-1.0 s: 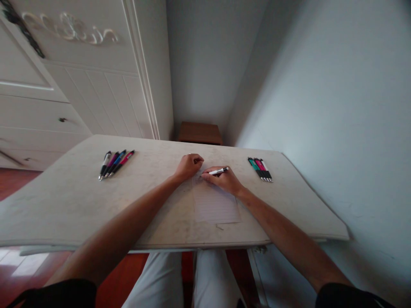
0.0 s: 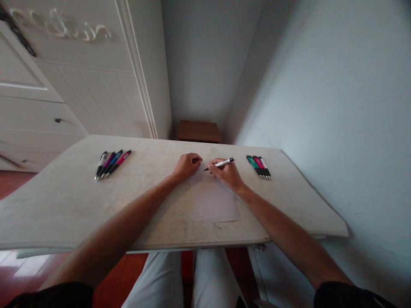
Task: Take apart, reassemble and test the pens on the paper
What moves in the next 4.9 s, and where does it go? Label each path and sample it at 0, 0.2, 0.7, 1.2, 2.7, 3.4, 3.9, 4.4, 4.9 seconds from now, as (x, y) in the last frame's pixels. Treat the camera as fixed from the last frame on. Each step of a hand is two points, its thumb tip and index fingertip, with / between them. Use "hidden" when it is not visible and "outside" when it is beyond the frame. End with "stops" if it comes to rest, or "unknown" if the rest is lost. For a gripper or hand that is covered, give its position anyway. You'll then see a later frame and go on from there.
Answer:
white pen with black grip: (220, 164) (217, 165) (212, 165) (212, 167) (227, 157) (224, 155) (222, 160) (221, 161) (224, 157)
right hand: (209, 165)/(208, 168) (204, 168)/(205, 167) (200, 167)/(201, 171) (201, 170)/(200, 174) (218, 159)/(218, 157) (215, 161)/(217, 154) (212, 166)/(217, 162) (212, 167)/(215, 165) (216, 162)/(219, 161)

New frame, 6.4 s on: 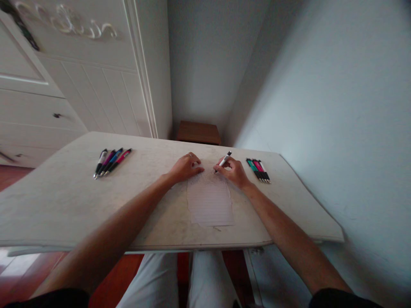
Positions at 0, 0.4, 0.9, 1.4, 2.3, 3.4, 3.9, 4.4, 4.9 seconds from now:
white pen with black grip: (222, 163) (224, 162) (227, 159) (229, 157) (223, 166) (225, 159) (264, 166) (276, 168) (271, 169)
right hand: (215, 167)/(218, 165) (216, 167)/(220, 167) (219, 163)/(223, 163) (222, 158)/(229, 147) (220, 170)/(222, 150) (225, 160)/(223, 155) (262, 167)/(260, 163) (270, 168)/(272, 167) unknown

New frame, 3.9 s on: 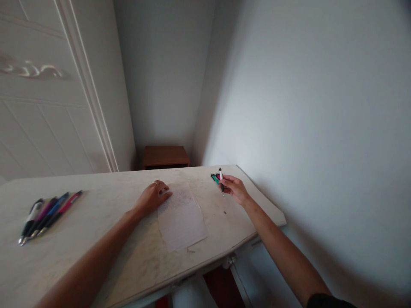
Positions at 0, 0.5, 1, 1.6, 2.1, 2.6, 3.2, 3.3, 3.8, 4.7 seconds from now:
white pen with black grip: (222, 181) (233, 179) (231, 181) stops
white pen with black grip: (31, 220) (31, 220) (31, 220) (31, 220) (31, 220) (31, 220) (31, 220) (31, 220) (31, 220) (21, 222)
left hand: (171, 192)/(169, 192) (171, 193)/(169, 192) (171, 193)/(169, 192) (171, 193)/(169, 192) (171, 193)/(169, 192) (171, 193)/(169, 192) (171, 193)/(169, 192) (171, 193)/(169, 192) (166, 186)/(167, 189) (54, 205)/(42, 210)
right hand: (221, 181)/(220, 178) (230, 179)/(232, 178) unknown

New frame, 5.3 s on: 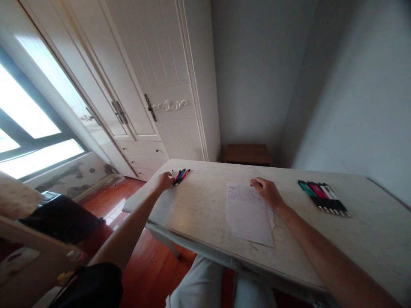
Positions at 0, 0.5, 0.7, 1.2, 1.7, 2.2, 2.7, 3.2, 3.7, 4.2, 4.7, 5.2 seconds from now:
white pen with black grip: (171, 176) (182, 173) (203, 175) (245, 179) (237, 176) (239, 177) (244, 177) (245, 177) (244, 179) (245, 180) stops
left hand: (173, 179)/(172, 177) (183, 175)/(181, 171) (205, 177)/(202, 175) (247, 183)/(245, 180) (242, 179)/(238, 178) (245, 181)/(241, 179) (242, 176)/(239, 175) (241, 174)/(239, 181) (240, 175)/(235, 184) (241, 174)/(236, 184) (242, 182)/(244, 182) (240, 181)/(243, 185)
right hand: (251, 180)/(251, 186) (251, 180)/(249, 186) (250, 180)/(249, 188) (249, 178)/(249, 187) (256, 174)/(256, 187) (260, 171)/(262, 186) (263, 170)/(266, 185) (263, 170)/(264, 184) (263, 172)/(263, 185) (263, 173)/(266, 184) (268, 169)/(270, 183) (266, 171)/(268, 184)

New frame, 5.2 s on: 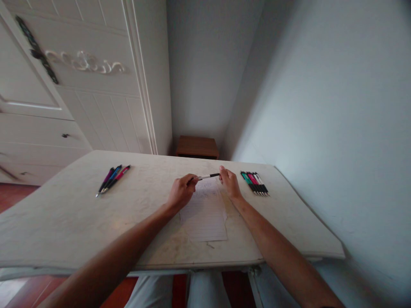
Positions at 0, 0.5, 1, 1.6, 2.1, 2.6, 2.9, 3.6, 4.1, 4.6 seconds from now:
white pen with black grip: (205, 177) (207, 177) (205, 174) (200, 171) (199, 171) (197, 171) (194, 172) (193, 172) (197, 171) (199, 174)
left hand: (197, 178)/(199, 183) (200, 177)/(201, 186) (199, 173)/(194, 174) (192, 170)/(190, 172) (190, 170)/(189, 170) (189, 170)/(188, 170) (188, 170)/(187, 169) (188, 169)/(187, 169) (191, 168)/(189, 170) (195, 172)/(193, 173)
right hand: (221, 166)/(221, 179) (223, 166)/(223, 176) (222, 167)/(221, 176) (215, 172)/(215, 169) (214, 172)/(214, 177) (218, 174)/(216, 173) (224, 176)/(216, 175) (222, 177)/(219, 178) (215, 171)/(213, 172) (212, 175)/(211, 182)

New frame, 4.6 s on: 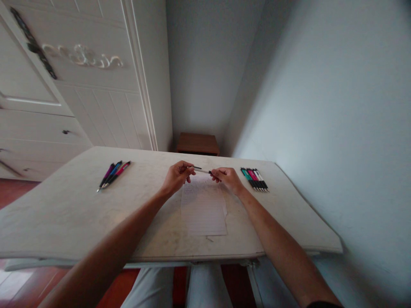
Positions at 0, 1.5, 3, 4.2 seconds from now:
left hand: (195, 168)/(192, 169) (194, 168)/(192, 166) (190, 164)/(187, 181) (186, 163)/(186, 164)
right hand: (211, 170)/(211, 178) (210, 173)/(212, 173) (211, 175)/(213, 171) (215, 173)/(215, 169)

